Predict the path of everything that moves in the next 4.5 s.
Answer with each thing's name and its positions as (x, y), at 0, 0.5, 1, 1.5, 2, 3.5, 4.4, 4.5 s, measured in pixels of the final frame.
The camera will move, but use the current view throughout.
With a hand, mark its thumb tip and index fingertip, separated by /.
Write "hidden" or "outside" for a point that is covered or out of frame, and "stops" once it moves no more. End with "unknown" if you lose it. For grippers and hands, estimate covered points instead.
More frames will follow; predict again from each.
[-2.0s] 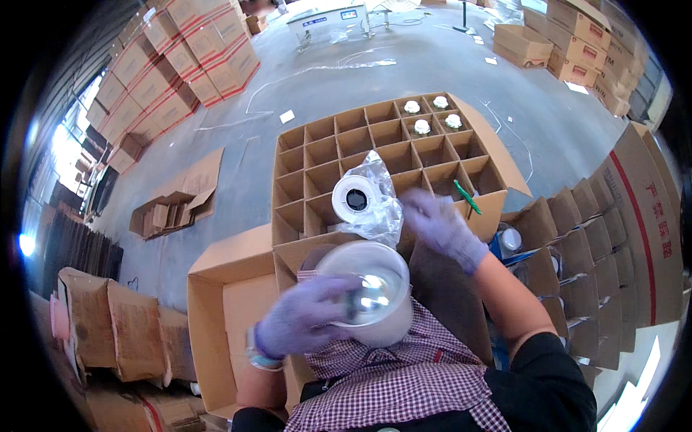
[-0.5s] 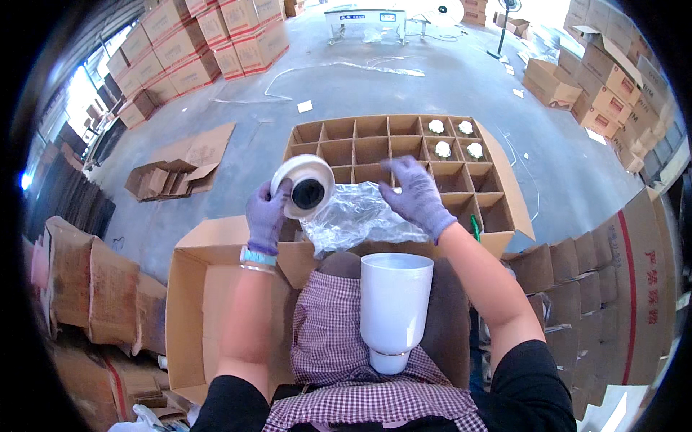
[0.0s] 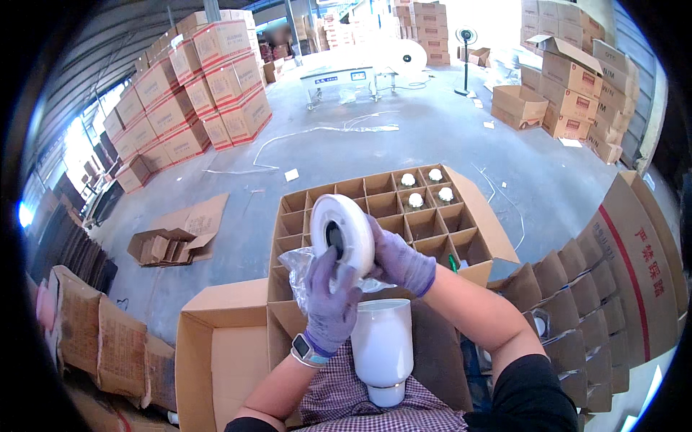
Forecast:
white thermos jug with handle: (383, 348) (383, 348) (383, 348) (379, 356) (375, 355) (380, 400) (384, 374) (388, 375)
round white base cap with black center: (342, 238) (352, 272) (366, 280) (376, 307) (369, 313) (414, 377) (398, 344) (404, 350)
green-handled tool: (453, 262) (453, 262) (453, 262) (453, 262) (453, 262) (453, 262) (459, 257) (454, 277)
left hand: (357, 289)/(344, 262) (370, 314)/(359, 266) (351, 305)/(353, 280) (347, 313)/(371, 315) (349, 315)/(353, 304) (365, 408)/(376, 357) (350, 389)/(362, 349) (350, 388)/(367, 350)
right hand: (343, 257)/(339, 230) (356, 286)/(355, 254) (396, 269)/(391, 255) (404, 312)/(388, 312) (411, 321)/(389, 319) (417, 431)/(363, 389) (450, 268)/(451, 265) (444, 295)/(444, 286)

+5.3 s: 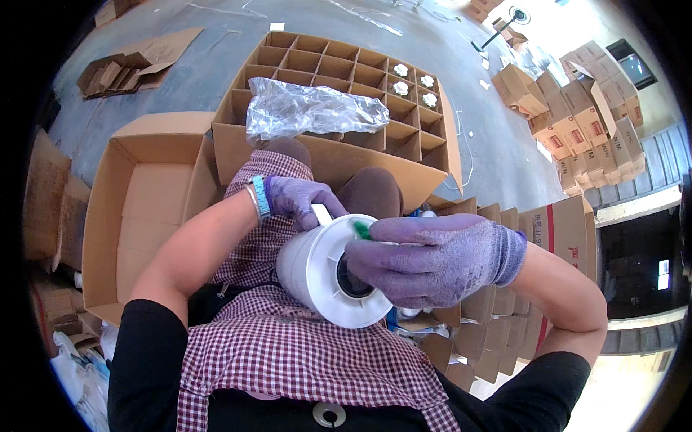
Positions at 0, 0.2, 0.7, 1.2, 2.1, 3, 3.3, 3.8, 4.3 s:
white thermos jug with handle: (322, 270) (326, 262) (331, 200) (333, 196) (333, 196) (459, 279) (442, 363) outside (409, 423)
round white base cap with black center: (350, 271) (362, 256) (337, 154) (342, 150) hidden hidden hidden hidden hidden
clear plastic bag: (314, 110) (314, 110) (314, 110) (315, 110) (337, 148) (454, 270) (454, 374) outside (393, 417)
green-handled tool: (365, 235) (396, 268) (442, 135) (429, 145) (411, 161) stops
left hand: (308, 228)/(348, 229) (308, 239)/(331, 218) (322, 216)/(306, 183) (288, 118)/(288, 108) (295, 200)/(289, 192) (459, 372)/(457, 370) outside (372, 419)/(394, 415) (374, 391)/(392, 380)
right hand: (398, 275)/(376, 270) (399, 260)/(389, 243) (430, 138)/(435, 145) (376, 124)/(374, 119) (366, 210)/(371, 199) (409, 328)/(438, 320) (418, 413)/(433, 413) outside (382, 431)/(412, 426)

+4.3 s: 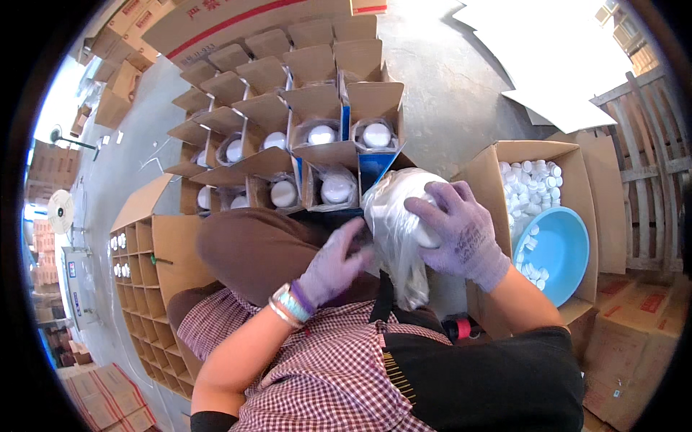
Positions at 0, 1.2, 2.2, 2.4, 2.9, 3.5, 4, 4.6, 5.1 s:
white thermos jug with handle: (405, 211) (414, 181) (429, 193) (456, 183) (400, 183) (408, 184) hidden hidden hidden
clear plastic bag: (402, 229) (409, 202) (433, 186) (461, 175) (392, 183) (409, 182) hidden hidden hidden
blue product box: (378, 167) (398, 151) (391, 149) (385, 162) (388, 172) (393, 174) (389, 168) (398, 179) (396, 180)
left hand: (367, 254)/(359, 221) (394, 163)/(394, 158) (387, 149)/(370, 132) (384, 204)/(371, 200) (376, 195)/(375, 177) (392, 224)/(396, 197) (388, 197)/(384, 156) (412, 216)/(409, 190) (406, 218)/(418, 184)
right hand: (429, 243)/(412, 206) (452, 210)/(426, 179) (475, 193)/(481, 176) (508, 187)/(503, 174) (408, 193)/(420, 163) (429, 200)/(440, 176) (389, 233)/(390, 201) (440, 197)/(439, 184) (424, 204)/(431, 190)

